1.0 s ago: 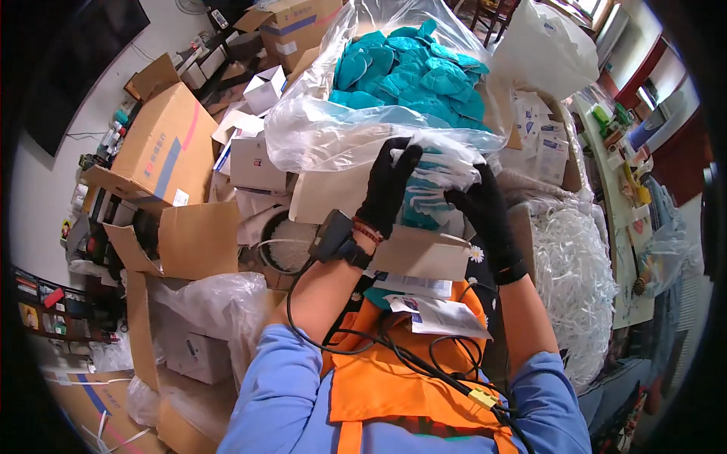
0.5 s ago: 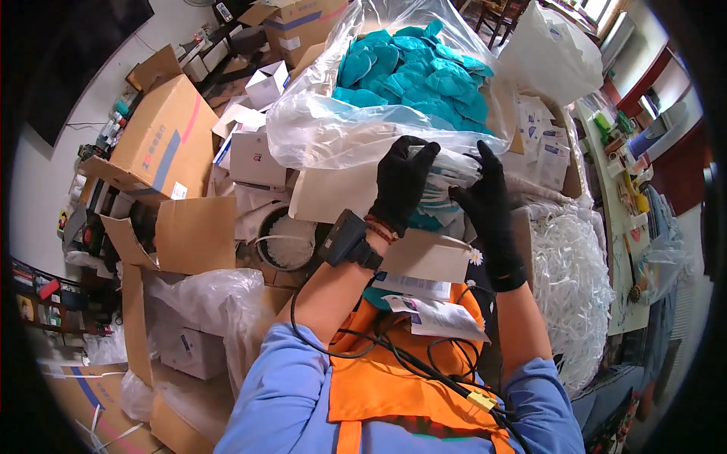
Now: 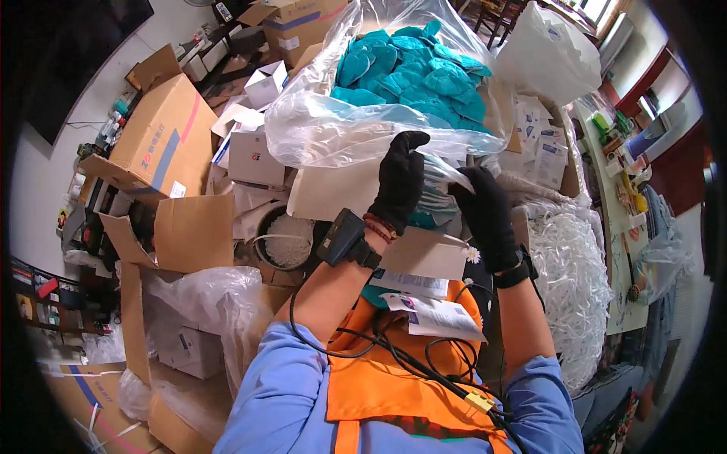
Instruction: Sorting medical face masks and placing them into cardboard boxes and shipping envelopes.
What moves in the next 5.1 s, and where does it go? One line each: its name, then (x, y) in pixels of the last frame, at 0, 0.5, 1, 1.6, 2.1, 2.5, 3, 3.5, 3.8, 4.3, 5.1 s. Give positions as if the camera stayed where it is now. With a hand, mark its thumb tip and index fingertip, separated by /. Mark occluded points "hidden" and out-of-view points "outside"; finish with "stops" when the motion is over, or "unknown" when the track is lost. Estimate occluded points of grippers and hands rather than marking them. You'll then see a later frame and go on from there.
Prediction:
bunch of clear plastic mask packets: (438, 188) (444, 179) (471, 174) (463, 186) (505, 182) (514, 184) (521, 182) (525, 191) (511, 193) (508, 195) (549, 209)
teal face mask with white straps: hidden (443, 185) (463, 178) (455, 190) (430, 193) (389, 200) (389, 200) hidden hidden hidden hidden
teal face mask with white straps: hidden hidden hidden hidden hidden (486, 186) (466, 190) (415, 183) (415, 183) (415, 183) hidden
teal face mask with white straps: hidden hidden hidden hidden hidden hidden hidden (514, 175) (502, 174) (479, 183) (417, 189)
left hand: (421, 152)/(425, 140) (402, 146)/(421, 142) (416, 183)/(413, 177) (454, 202)/(450, 194) (435, 203)/(421, 189) (454, 189)/(449, 173) (447, 198)/(447, 192) (467, 177)/(460, 167) (467, 192)/(466, 177) (458, 188)/(454, 181) (498, 208)/(493, 186)
right hand: (455, 189)/(459, 170) (487, 182)/(487, 176) (513, 177)/(514, 175) (496, 194)/(492, 194) (541, 192)/(534, 193) (551, 197)/(544, 193) (544, 209)/(548, 197) (560, 206)/(556, 192) (543, 202)/(536, 191) (540, 207)/(535, 197) (535, 206)/(537, 190)

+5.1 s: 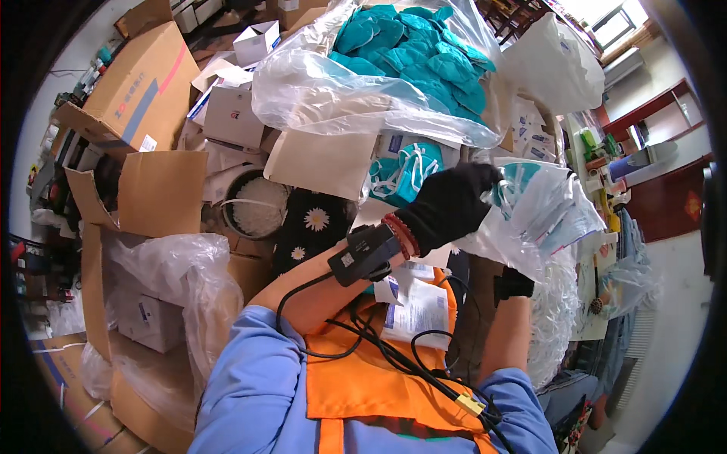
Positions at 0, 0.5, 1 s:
bunch of clear plastic mask packets: (536, 213) (509, 212) (529, 191)
teal face mask with white straps: (517, 184) (483, 188) (434, 171)
left hand: (494, 204)/(493, 181) (472, 208)/(474, 189) (418, 160)/(409, 148)
right hand: (523, 207)/(527, 193) (511, 209)/(513, 194) (527, 221)/(540, 207)

